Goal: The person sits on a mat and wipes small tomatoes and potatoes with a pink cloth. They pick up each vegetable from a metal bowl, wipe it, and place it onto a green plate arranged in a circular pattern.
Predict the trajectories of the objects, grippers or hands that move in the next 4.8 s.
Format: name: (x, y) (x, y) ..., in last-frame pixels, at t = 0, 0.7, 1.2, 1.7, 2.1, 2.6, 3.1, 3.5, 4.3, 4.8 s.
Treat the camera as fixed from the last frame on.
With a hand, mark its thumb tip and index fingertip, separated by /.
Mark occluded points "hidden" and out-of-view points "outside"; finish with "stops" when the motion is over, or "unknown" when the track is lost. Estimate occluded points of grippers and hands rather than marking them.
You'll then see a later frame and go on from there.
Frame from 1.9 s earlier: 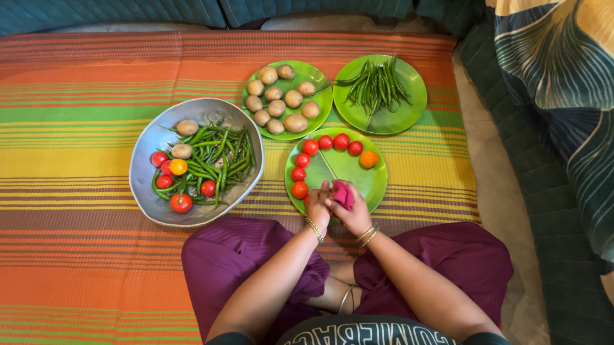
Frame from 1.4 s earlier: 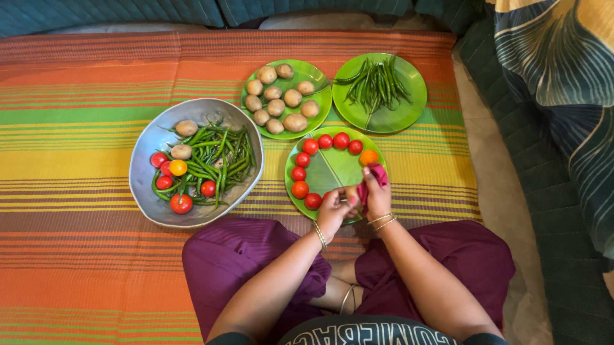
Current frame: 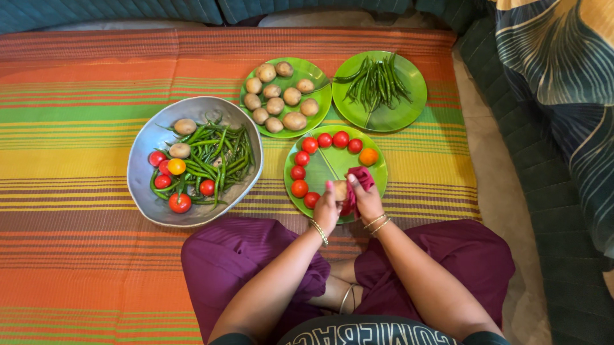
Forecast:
pink cloth: (360, 182) (363, 183) (346, 193) (373, 175) (355, 186) (362, 182) (378, 179) (364, 183) (375, 178) (374, 179)
small potato: (339, 190) (344, 193) (331, 195) (352, 192) (340, 188) (345, 191) (353, 190) (346, 185) (355, 189) (351, 182)
left hand: (328, 183)/(340, 205) (331, 186)/(341, 207) (320, 185)/(331, 190) (354, 197)/(353, 196) (328, 182)/(336, 183) (338, 186)/(339, 182) (348, 191)/(344, 186) (350, 195)/(343, 178) (356, 198)/(351, 176) (346, 193)/(345, 174)
right hand: (351, 177)/(347, 176) (353, 176)/(351, 180) (337, 194)/(335, 181) (363, 171)/(365, 172) (348, 184)/(344, 173) (352, 179)/(346, 172) (367, 171)/(367, 172) (355, 177)/(349, 174) (366, 170)/(366, 168) (366, 171)/(363, 167)

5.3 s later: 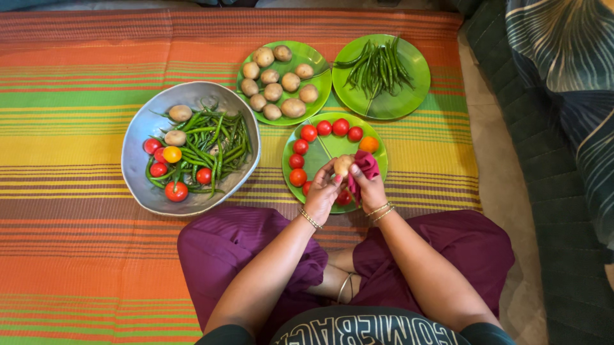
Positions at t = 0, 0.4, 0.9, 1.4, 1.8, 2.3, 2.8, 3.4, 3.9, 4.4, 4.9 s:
pink cloth: (365, 169) (362, 172) (362, 172) (358, 174) (352, 175) (362, 170) (350, 174) (353, 174) (362, 169) (347, 178) (342, 178)
small potato: (343, 166) (343, 167) (337, 170) (339, 177) (335, 180) (343, 182) (332, 174) (333, 170) (350, 194) hidden hidden
left hand: (339, 177)/(337, 160) (341, 178)/(337, 162) (329, 171)/(333, 159) (327, 172)/(333, 173) (338, 176)/(335, 175) (331, 173)/(344, 176) (328, 170)/(338, 171) (327, 171)/(331, 166) (348, 184)/(353, 187) (334, 179)/(341, 180) (328, 172)/(336, 168)
right hand: (353, 166)/(352, 155) (353, 167)/(352, 159) (352, 167)/(352, 162) (350, 168)/(345, 165) (345, 170)/(339, 167) (352, 165)/(350, 164) (340, 174)/(340, 167) (342, 173)/(340, 159) (361, 161)/(352, 163) (345, 170)/(342, 159) (339, 175)/(342, 159)

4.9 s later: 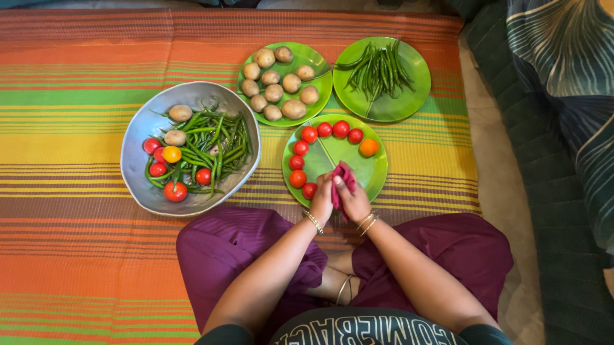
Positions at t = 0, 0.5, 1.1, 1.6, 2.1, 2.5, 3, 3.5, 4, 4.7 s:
pink cloth: (342, 181) (344, 184) (357, 178) (349, 182) (352, 187) (364, 179) stops
small potato: hidden hidden (341, 180) (333, 172) (335, 175) (351, 164) stops
left hand: (328, 174)/(336, 170) (327, 175)/(333, 173) (329, 175)/(343, 178) (325, 168)/(334, 164) (330, 168)/(338, 166) (335, 172)/(335, 167) (344, 178)/(339, 172) stops
right hand: (339, 177)/(343, 162) (343, 176)/(338, 177) (358, 165)/(341, 177) (352, 170)/(342, 167) (351, 172)/(342, 169) (365, 165)/(358, 160) stops

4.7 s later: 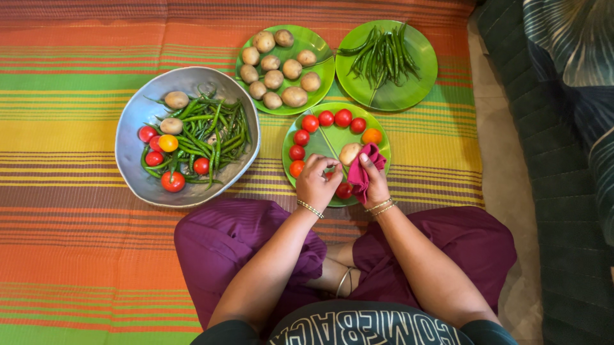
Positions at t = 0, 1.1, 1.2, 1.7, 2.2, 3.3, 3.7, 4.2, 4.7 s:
pink cloth: (364, 169) (370, 165) (372, 165) (355, 168) (362, 173) (371, 221) (369, 234) (355, 243) (344, 200)
small potato: (350, 153) (357, 148) (360, 147) (335, 164) (348, 187) (357, 214) (350, 234) (343, 220) (337, 206)
left hand: (342, 167)/(338, 163) (358, 211)/(355, 205) (356, 223)/(356, 212) (348, 166)/(332, 155) (362, 203)/(348, 182) (355, 237)/(358, 205) (356, 270)/(352, 224) (347, 236)/(337, 205) (351, 218)/(326, 194)
right hand: (364, 156)/(360, 148) (372, 151)/(369, 142) (373, 150)/(371, 141) (351, 158)/(348, 155) (354, 168)/(353, 165) (363, 207)/(354, 201) (357, 217)/(346, 211) (341, 240)/(340, 224) (327, 208)/(341, 206)

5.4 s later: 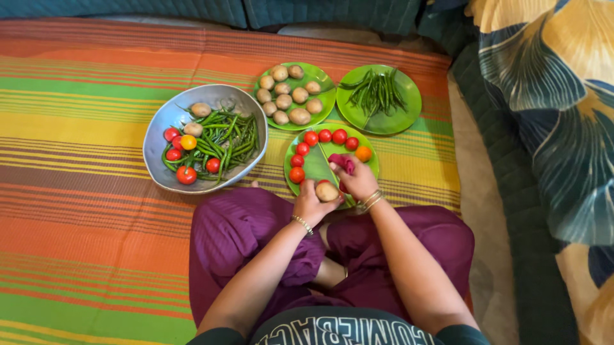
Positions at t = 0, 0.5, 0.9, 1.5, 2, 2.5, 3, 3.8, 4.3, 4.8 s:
pink cloth: (342, 164) (333, 164) (337, 161) (335, 164) (332, 165) (333, 165) (333, 175) stops
small potato: (326, 191) (311, 134) (303, 105) hidden hidden (284, 103) stops
left hand: (342, 200)/(316, 186) (321, 142)/(302, 129) (312, 112)/(293, 104) (311, 110)/(291, 95) (303, 110)/(286, 98) (245, 128)/(237, 113) (208, 141)/(205, 139) (213, 137)/(192, 125) (219, 131)/(205, 114) (233, 136)/(233, 128)
right hand: (332, 166)/(339, 160) (325, 168)/(332, 159) (329, 164)/(334, 157) (329, 167)/(333, 162) (326, 168)/(330, 163) (325, 170)/(329, 164) (325, 182)/(331, 171) stops

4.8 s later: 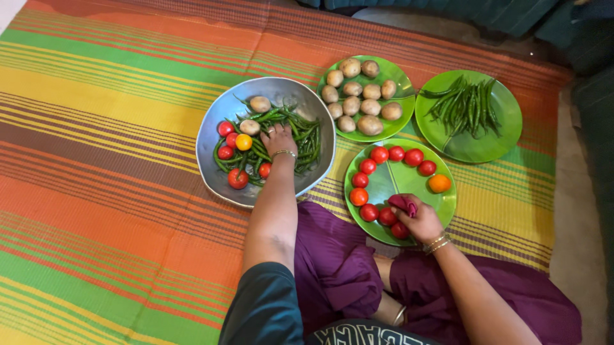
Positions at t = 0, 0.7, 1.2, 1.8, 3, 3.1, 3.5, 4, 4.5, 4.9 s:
pink cloth: (403, 204) (402, 206) (413, 205) (412, 213) (408, 197) stops
green chili: hidden (292, 139) (380, 185) hidden hidden hidden hidden hidden hidden hidden
left hand: (287, 135)/(286, 125) (284, 127)/(279, 125) (367, 163)/(375, 148) (407, 190)/(413, 170) (286, 135)/(288, 135) (286, 140)/(288, 138) (284, 142)/(281, 138) (289, 120)/(293, 115) (300, 125)/(291, 112) (401, 199)/(396, 196)
right hand: (393, 211)/(398, 197) (393, 214)/(398, 199) (423, 186)/(405, 184) (406, 198)/(395, 190) (398, 204)/(404, 190) (399, 204)/(405, 191) (398, 205)/(404, 191) (395, 206)/(401, 191) (395, 204)/(402, 190) (403, 206)/(409, 179)

